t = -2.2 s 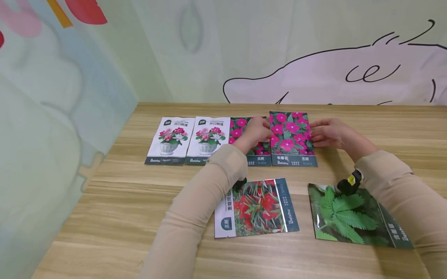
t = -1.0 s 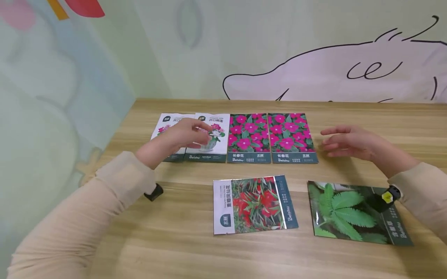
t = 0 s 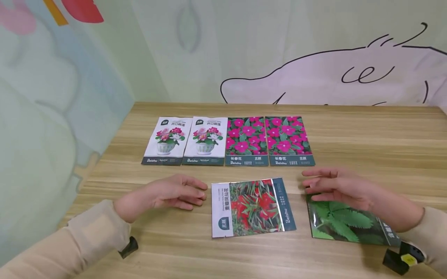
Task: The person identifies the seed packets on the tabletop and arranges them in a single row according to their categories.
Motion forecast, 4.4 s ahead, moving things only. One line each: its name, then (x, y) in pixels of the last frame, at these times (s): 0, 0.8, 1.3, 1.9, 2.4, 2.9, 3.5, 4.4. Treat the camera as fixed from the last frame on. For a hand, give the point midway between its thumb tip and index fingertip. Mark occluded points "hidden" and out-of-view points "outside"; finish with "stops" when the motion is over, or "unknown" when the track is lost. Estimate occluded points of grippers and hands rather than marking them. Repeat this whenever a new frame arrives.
red balsam flower seed packet: (253, 208) (249, 208) (244, 204) (247, 198) (263, 203) (274, 165) (275, 146) (307, 128)
left hand: (197, 190) (205, 194) (210, 185) (222, 172) (238, 171) (235, 157) (251, 150) (278, 130)
right hand: (296, 177) (276, 185) (273, 182) (274, 185) (267, 190) (277, 161) (281, 146) (315, 130)

